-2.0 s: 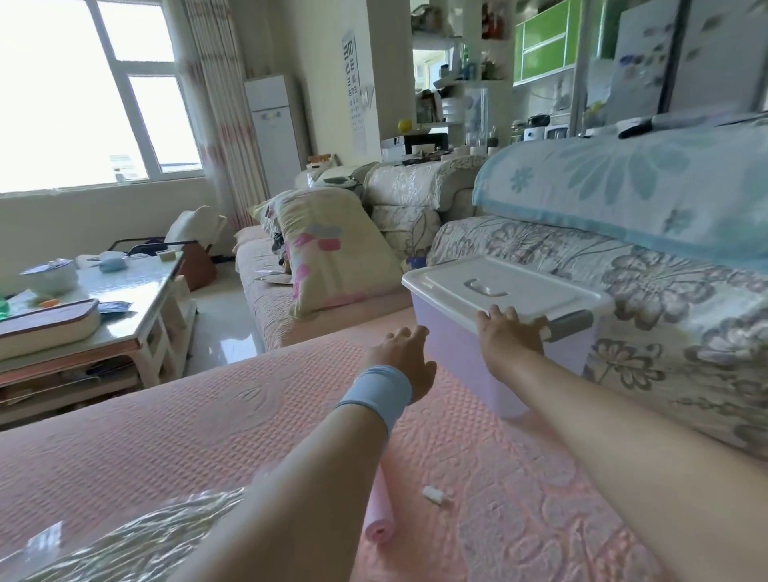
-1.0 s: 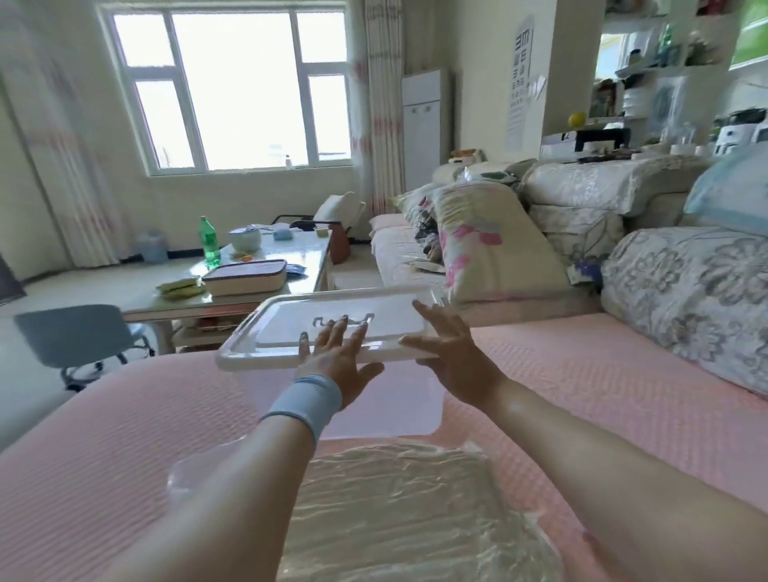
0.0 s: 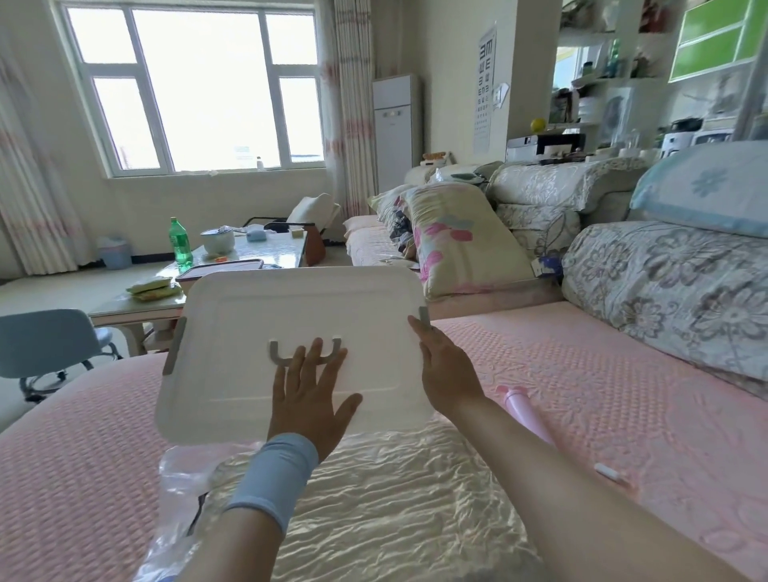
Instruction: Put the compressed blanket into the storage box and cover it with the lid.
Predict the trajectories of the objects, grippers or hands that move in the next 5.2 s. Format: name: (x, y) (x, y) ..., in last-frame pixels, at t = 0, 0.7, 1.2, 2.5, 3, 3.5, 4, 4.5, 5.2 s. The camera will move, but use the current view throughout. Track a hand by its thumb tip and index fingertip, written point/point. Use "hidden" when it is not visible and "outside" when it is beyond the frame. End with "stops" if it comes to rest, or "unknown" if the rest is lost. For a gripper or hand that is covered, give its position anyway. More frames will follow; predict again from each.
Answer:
translucent purple storage box: hidden hidden hidden (326, 409) (332, 386) (336, 357) stops
white lid with grey handle: (300, 352) (298, 355) (334, 365) (328, 328) (318, 323) (316, 307) (444, 287) (613, 372) (693, 406)
left hand: (357, 394)/(342, 345) (297, 385)/(299, 349) (300, 411)/(285, 370) (312, 398)/(283, 336) (301, 357)/(302, 333) (290, 327)/(297, 313) (395, 346)/(401, 315) (468, 359)/(465, 316) (555, 394)/(553, 370)
right hand: (426, 344)/(413, 314) (334, 416)/(335, 352) (293, 458)/(285, 373) (347, 400)/(330, 345) (342, 367)/(331, 339) (365, 333)/(349, 318) (458, 316)/(435, 283) (552, 369)/(545, 342) (577, 385)/(558, 363)

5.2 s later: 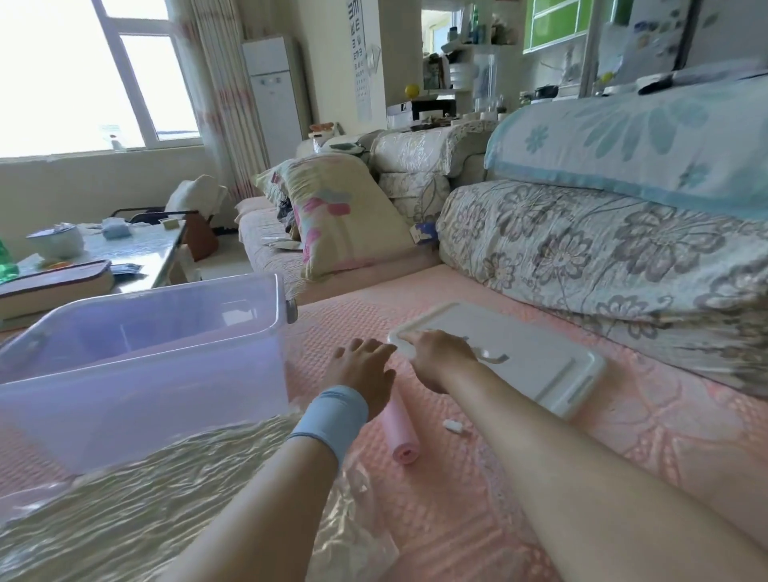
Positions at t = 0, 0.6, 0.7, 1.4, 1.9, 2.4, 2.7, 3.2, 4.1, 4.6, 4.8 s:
white lid with grey handle: (498, 355) (443, 305) stops
vacuum-bagged beige blanket: (168, 510) (168, 510) (168, 510) (192, 579) outside outside (77, 462) (96, 282) (181, 337) (161, 304) (160, 313)
left hand: (394, 364)/(395, 340) (130, 396)/(133, 345) (133, 390)/(138, 346) outside outside/(5, 530) outside outside outside/(1, 164) (119, 296)/(106, 283) (84, 291)/(110, 239) (55, 326)/(87, 272)
right hand: (418, 351)/(404, 331) (251, 359)/(194, 337) (256, 351)/(210, 340) (12, 541)/outside outside/(26, 490) outside outside (4, 136)/(17, 95) (121, 324)/(150, 256) (194, 266)/(166, 267) (175, 283)/(148, 260)

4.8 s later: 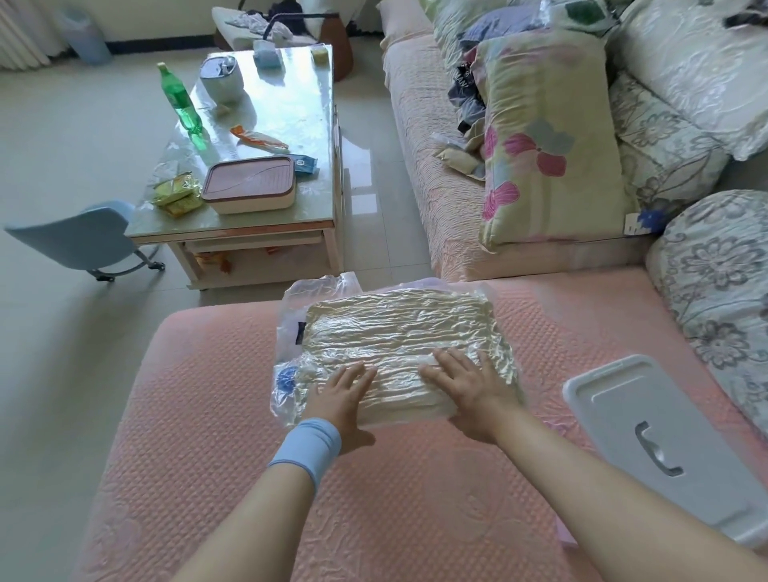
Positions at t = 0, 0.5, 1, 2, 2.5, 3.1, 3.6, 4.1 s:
vacuum-bagged beige blanket: (398, 354) (399, 353) (396, 356) (368, 405) (382, 413) (370, 396) (372, 394) (390, 411)
left hand: (374, 438)/(376, 363) (405, 354)/(387, 316) (344, 348)/(289, 336) (382, 336)/(362, 313) (425, 349)/(396, 310) (419, 381)/(394, 329) (416, 384)/(397, 334) (402, 453)/(383, 365)
right hand: (451, 411)/(423, 364) (430, 354)/(438, 304) (450, 333)/(467, 322) (413, 352)/(431, 329) (442, 362)/(463, 331) (415, 385)/(430, 340) (411, 368)/(408, 324) (408, 405)/(434, 353)

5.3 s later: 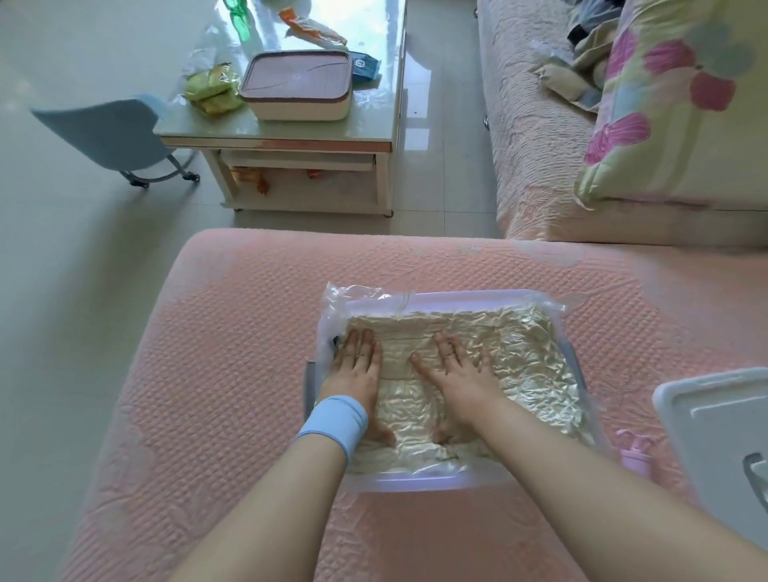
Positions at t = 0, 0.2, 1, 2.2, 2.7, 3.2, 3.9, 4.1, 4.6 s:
vacuum-bagged beige blanket: (454, 386) (457, 389) (439, 393) (442, 386) (440, 387) (430, 390) (458, 431) (455, 429) (466, 433)
left hand: (393, 434)/(373, 337) (393, 435)/(377, 343) (482, 430)/(478, 337) (391, 426)/(378, 339) (389, 426)/(377, 341) (507, 438)/(511, 400) (592, 526)/(571, 504) (550, 503)/(532, 470) (392, 380)/(394, 327)
right hand: (433, 436)/(414, 349) (438, 437)/(416, 357) (497, 430)/(491, 334) (404, 430)/(392, 345) (414, 427)/(394, 352) (488, 477)/(496, 471) (588, 506)/(589, 471) (572, 480)/(575, 436) (459, 394)/(455, 364)

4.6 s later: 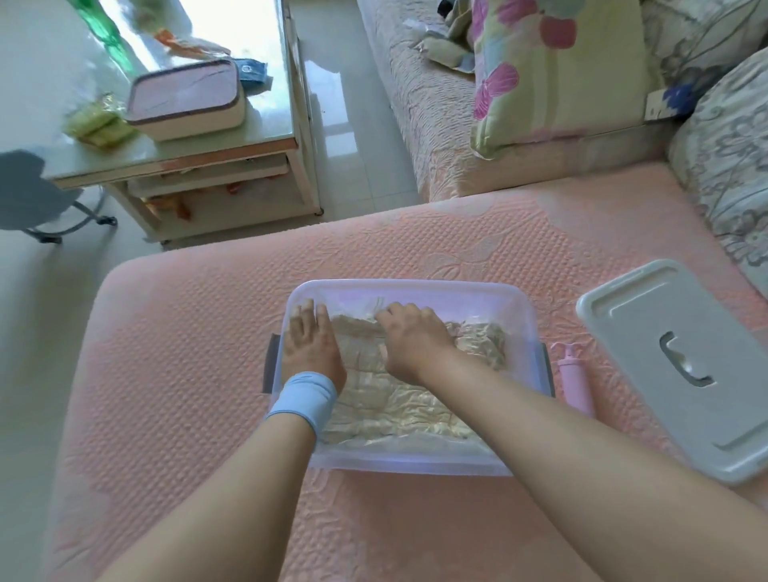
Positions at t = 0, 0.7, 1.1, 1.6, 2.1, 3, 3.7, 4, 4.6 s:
pink hand pump: (576, 384) (576, 384) (576, 384) (566, 390) (582, 385) (434, 374) (411, 399) (450, 402) (450, 402)
small white sealing clip: (632, 444) (632, 444) (635, 443) (639, 441) (626, 420) hidden hidden hidden hidden
left hand: (324, 347)/(314, 297) (343, 338)/(346, 324) (544, 323)/(550, 319) (609, 423)/(609, 384) (617, 413)/(593, 352) (425, 377)/(406, 356) (381, 397)/(392, 377) (454, 370)/(454, 344) (668, 340)/(670, 315)
right hand: (386, 341)/(379, 317) (383, 346)/(363, 327) (588, 337)/(562, 327) (642, 443)/(635, 426) (630, 418)/(623, 421) (435, 386)/(430, 350) (436, 417)/(420, 365) (529, 389)/(512, 338) (685, 390)/(679, 352)

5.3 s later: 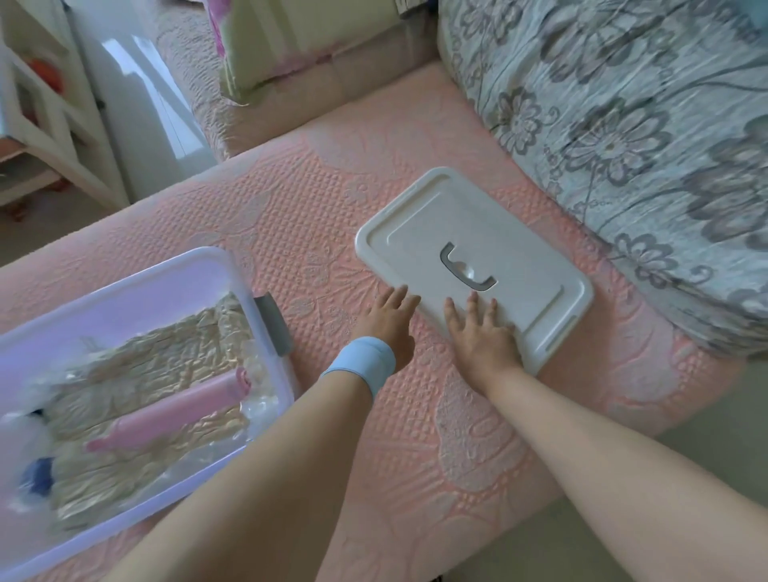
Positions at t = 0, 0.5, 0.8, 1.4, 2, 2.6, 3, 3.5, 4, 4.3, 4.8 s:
translucent purple storage box: (132, 408) (132, 408) (132, 408) (132, 408) (132, 408) (132, 408) (132, 408) (132, 408) (132, 408) (132, 408) (259, 324)
white lid with grey handle: (473, 269) (280, 196) (121, 297) (107, 391) (105, 388) (73, 416) (75, 420) (75, 420) (75, 420) (75, 420) (190, 311)
left hand: (406, 331)/(413, 288) (278, 229)/(284, 212) (116, 293)/(112, 249) (86, 416)/(93, 378) (128, 373)/(118, 329) (179, 378)/(169, 319) (200, 388)/(185, 325) (73, 435)/(85, 397) outside outside (109, 370)/(109, 325)
right hand: (462, 337)/(456, 297) (347, 259)/(331, 245) (192, 327)/(163, 324) (191, 381)/(186, 318) (253, 332)/(241, 281) (235, 343)/(240, 285) (252, 347)/(271, 296) (173, 383)/(136, 327) outside outside (139, 404)/(203, 290)

